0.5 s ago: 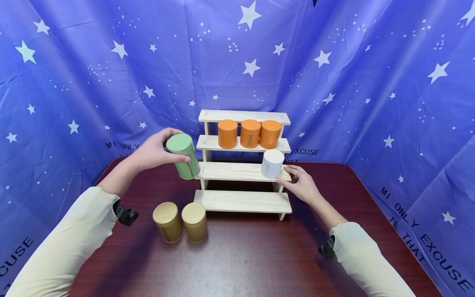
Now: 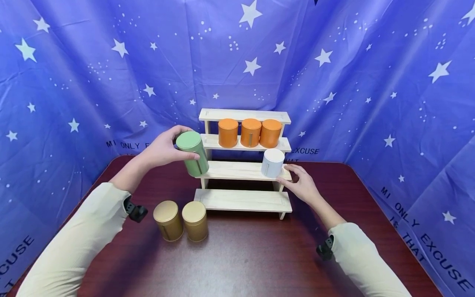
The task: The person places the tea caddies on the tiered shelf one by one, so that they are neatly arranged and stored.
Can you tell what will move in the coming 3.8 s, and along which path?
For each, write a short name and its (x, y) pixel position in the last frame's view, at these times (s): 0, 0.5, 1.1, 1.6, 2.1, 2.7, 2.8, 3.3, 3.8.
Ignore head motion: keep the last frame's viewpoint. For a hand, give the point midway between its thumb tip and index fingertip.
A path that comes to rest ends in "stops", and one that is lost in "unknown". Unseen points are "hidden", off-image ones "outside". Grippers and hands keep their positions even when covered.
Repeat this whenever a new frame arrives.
green tea caddy: (193, 154) (203, 151) (209, 152) (215, 152) (225, 152) (233, 153) (235, 153) (240, 152) (243, 152)
left hand: (198, 145) (208, 142) (214, 142) (221, 143) (233, 143) (242, 143) (243, 143) (249, 142) (252, 143)

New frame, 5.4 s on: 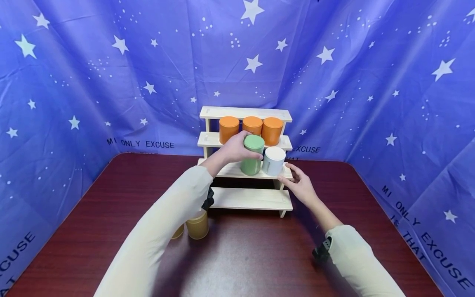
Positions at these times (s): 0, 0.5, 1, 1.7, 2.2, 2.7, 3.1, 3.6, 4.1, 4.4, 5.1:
gold tea caddy: (178, 232) (178, 232) (178, 232) (178, 232) (178, 232) (178, 232) (178, 232) (178, 232) (178, 232) (178, 232) (167, 221)
left hand: (261, 146) (259, 147) (257, 149) (253, 150) (242, 152) (225, 155) (209, 160) (191, 177) (185, 195) (184, 201) (180, 216)

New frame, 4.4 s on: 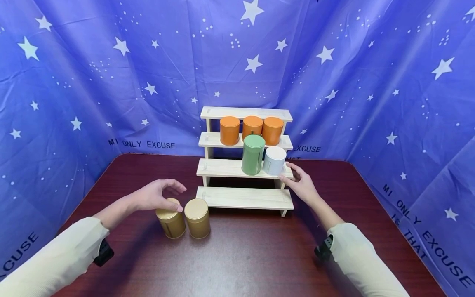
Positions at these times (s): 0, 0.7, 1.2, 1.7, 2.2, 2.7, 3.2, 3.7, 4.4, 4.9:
gold tea caddy: (171, 219) (171, 218) (171, 218) (171, 214) (168, 198) (167, 182) (171, 169) (180, 158) (192, 151) (199, 150)
left hand: (185, 201) (182, 216) (180, 217) (178, 209) (175, 193) (172, 174) (177, 159) (186, 147) (200, 138) (208, 137)

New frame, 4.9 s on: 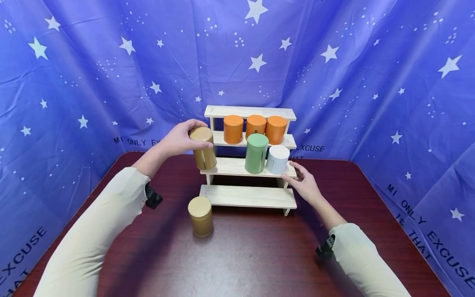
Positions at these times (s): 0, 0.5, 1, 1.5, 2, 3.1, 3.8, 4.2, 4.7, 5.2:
gold tea caddy: (203, 148) (212, 146) (219, 147) (223, 147) (226, 150) (227, 152) stops
left hand: (212, 135) (222, 134) (228, 135) (233, 136) (236, 138) (238, 140) (235, 140) stops

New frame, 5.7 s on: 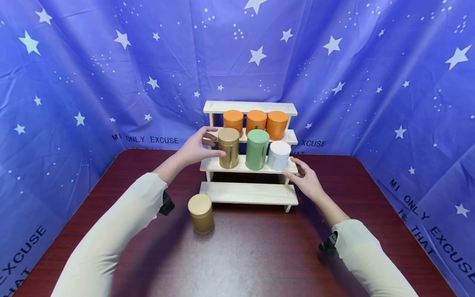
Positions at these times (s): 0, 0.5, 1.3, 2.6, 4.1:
gold tea caddy: (201, 214) (201, 214) (201, 214) (201, 214) (206, 198)
left hand: (224, 141) (213, 154) (206, 187) (207, 213) (211, 196)

